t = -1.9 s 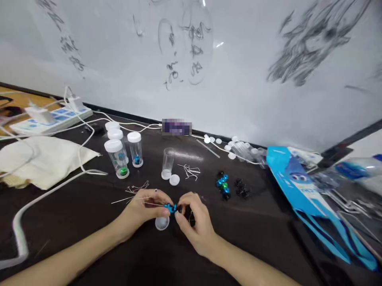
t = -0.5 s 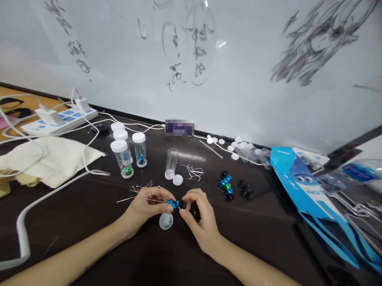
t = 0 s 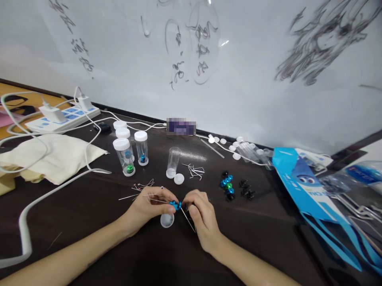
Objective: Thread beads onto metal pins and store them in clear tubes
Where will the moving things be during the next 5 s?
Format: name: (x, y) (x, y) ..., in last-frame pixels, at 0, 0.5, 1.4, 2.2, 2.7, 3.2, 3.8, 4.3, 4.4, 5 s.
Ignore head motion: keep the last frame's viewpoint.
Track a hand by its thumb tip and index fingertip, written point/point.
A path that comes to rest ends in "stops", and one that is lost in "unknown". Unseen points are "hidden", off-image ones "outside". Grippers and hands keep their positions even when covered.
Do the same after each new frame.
pin with blue and black beads: (177, 205) (176, 204) (177, 208) (175, 200) (175, 201) (176, 202) (174, 201) stops
left hand: (177, 210)/(177, 203) (176, 209)/(176, 201) (177, 215)/(177, 206) (175, 204)/(174, 197) stops
right hand: (190, 205)/(183, 209) (185, 207)/(183, 211) (186, 210)/(184, 221) (199, 208)/(184, 196) (199, 210)/(182, 201) (200, 211)/(183, 196) (199, 207)/(181, 199) (197, 211)/(180, 197) (198, 209)/(178, 205) (197, 211)/(178, 210)

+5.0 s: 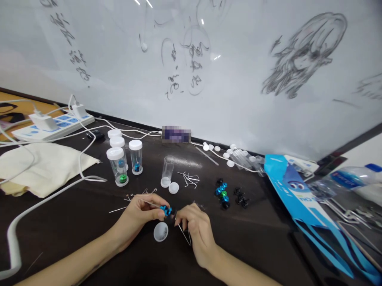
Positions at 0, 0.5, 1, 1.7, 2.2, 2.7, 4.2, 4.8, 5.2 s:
pin with blue and black beads: (167, 211) (166, 207) (169, 213) (167, 208) (165, 205) (166, 206) (163, 213) (164, 207) (185, 172)
left hand: (169, 213)/(168, 206) (166, 211)/(166, 203) (170, 218)/(169, 211) (169, 211)/(167, 204) (168, 211)/(166, 202) (168, 211)/(166, 202) (166, 206)/(176, 207) (165, 196)/(174, 199) (166, 178)/(162, 165)
right hand: (191, 221)/(171, 221) (188, 221)/(172, 214) (189, 216)/(176, 212) (189, 217)/(171, 216) (192, 223)/(176, 200) (191, 220)/(171, 214) (192, 204)/(188, 191) (186, 211)/(177, 211) (214, 174)/(209, 164)

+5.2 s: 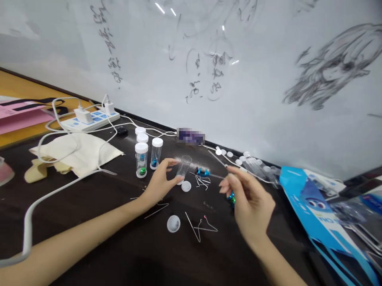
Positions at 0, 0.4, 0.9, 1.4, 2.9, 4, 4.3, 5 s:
pin with blue and black beads: (204, 172) (195, 162) (182, 176) (165, 178) (169, 201) (169, 207) (170, 208) (174, 208)
clear plastic tube: (183, 170) (175, 167) (174, 177) (173, 180) (174, 196) (177, 202) (176, 203) (179, 201)
white tube cap: (186, 186) (186, 186) (186, 186) (186, 186) (199, 178) (198, 185) (197, 187) (194, 178)
left hand: (183, 176)/(179, 164) (183, 171)/(185, 158) (179, 183)/(179, 166) (178, 185)/(174, 169) (184, 186)/(191, 182) (188, 195)/(195, 186) (190, 196)/(196, 189) (183, 186)/(194, 175)
right hand: (232, 177)/(227, 167) (223, 170)/(213, 159) (210, 180)/(196, 173) (199, 194)/(181, 177) (198, 184)/(195, 174) (196, 191)/(186, 177) (204, 190)/(185, 178) (202, 184)/(188, 169)

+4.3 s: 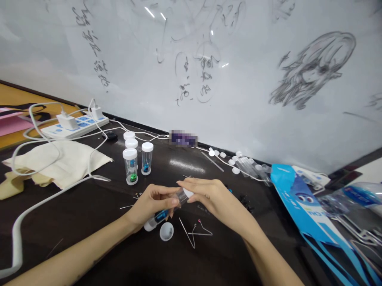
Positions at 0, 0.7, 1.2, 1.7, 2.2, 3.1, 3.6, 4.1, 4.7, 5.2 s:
pin with blue and black beads: (161, 215) (164, 215) (163, 212) (169, 214) (169, 211) (188, 190) (183, 187) (180, 185) (154, 170) (146, 164)
clear plastic tube: (167, 211) (169, 208) (167, 204) (170, 206) (170, 204) (192, 185) (180, 183) (181, 180) (154, 166) (145, 158)
white tube cap: (187, 191) (184, 184) (177, 173) (173, 173) (173, 173) (200, 175) (180, 176) (185, 167) (155, 152) (145, 146)
capped tube with blue bead: (147, 159) (147, 159) (147, 159) (147, 159) (147, 159) (147, 159) (147, 159) (147, 160) (146, 156) (141, 143)
left hand: (181, 201)/(188, 193) (173, 191)/(185, 179) (168, 185)/(179, 175) (170, 191)/(173, 164) (172, 190)/(174, 169) (176, 194)/(179, 181) (175, 204)/(190, 204) (155, 145)/(155, 141) (149, 143)/(154, 141) (146, 135)/(147, 135)
right hand: (196, 194)/(175, 183) (192, 188)/(177, 173) (195, 189)/(178, 176) (192, 191)/(178, 186) (188, 194)/(176, 190) (198, 179)/(192, 167) (180, 194)/(178, 172) (178, 190)/(178, 184) (152, 176)/(152, 168) (145, 169)/(143, 161)

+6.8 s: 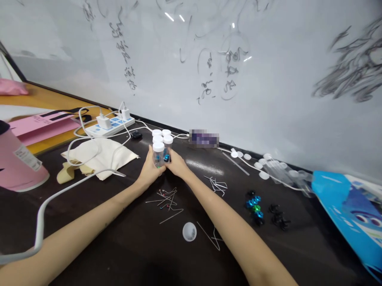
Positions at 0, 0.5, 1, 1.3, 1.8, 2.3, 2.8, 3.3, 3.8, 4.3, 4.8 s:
shiny blue bead: hidden hidden hidden (251, 204) (212, 205) (206, 207) (206, 207) (206, 206) (200, 208) stops
thin metal pin: hidden hidden hidden hidden hidden hidden hidden (174, 180) (177, 185) (193, 210) (212, 199)
right hand: (163, 162)/(162, 149) (164, 159)/(165, 150) (224, 182)/(219, 177) (251, 199)/(253, 202) (217, 205)/(215, 205) (211, 211)/(205, 201) (208, 215)/(202, 199) (206, 212)/(203, 200) (209, 203)/(200, 194) (196, 213)/(196, 219) (210, 197)/(209, 203)

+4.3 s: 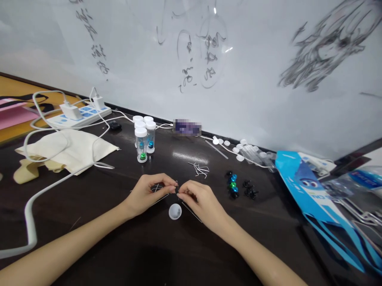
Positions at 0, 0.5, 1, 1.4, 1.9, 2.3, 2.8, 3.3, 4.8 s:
thin metal pin: (177, 191) (195, 180) (194, 186) (193, 190) (193, 190) (193, 188) (193, 190) hidden hidden
left hand: (174, 188)/(176, 190) (171, 183)/(173, 186) (170, 184)/(172, 187) (170, 184)/(172, 187) (169, 181)/(170, 184) (169, 181)/(170, 185) (169, 181)/(171, 185) (169, 182)/(171, 185) (170, 185)/(169, 188)
right hand: (181, 193)/(181, 198) (193, 179)/(192, 184) (192, 181)/(191, 188) (190, 183)/(188, 190) (190, 183)/(189, 191) (188, 185)/(188, 190) (185, 188)/(185, 187) (185, 191)/(184, 187) (192, 185)/(187, 186)

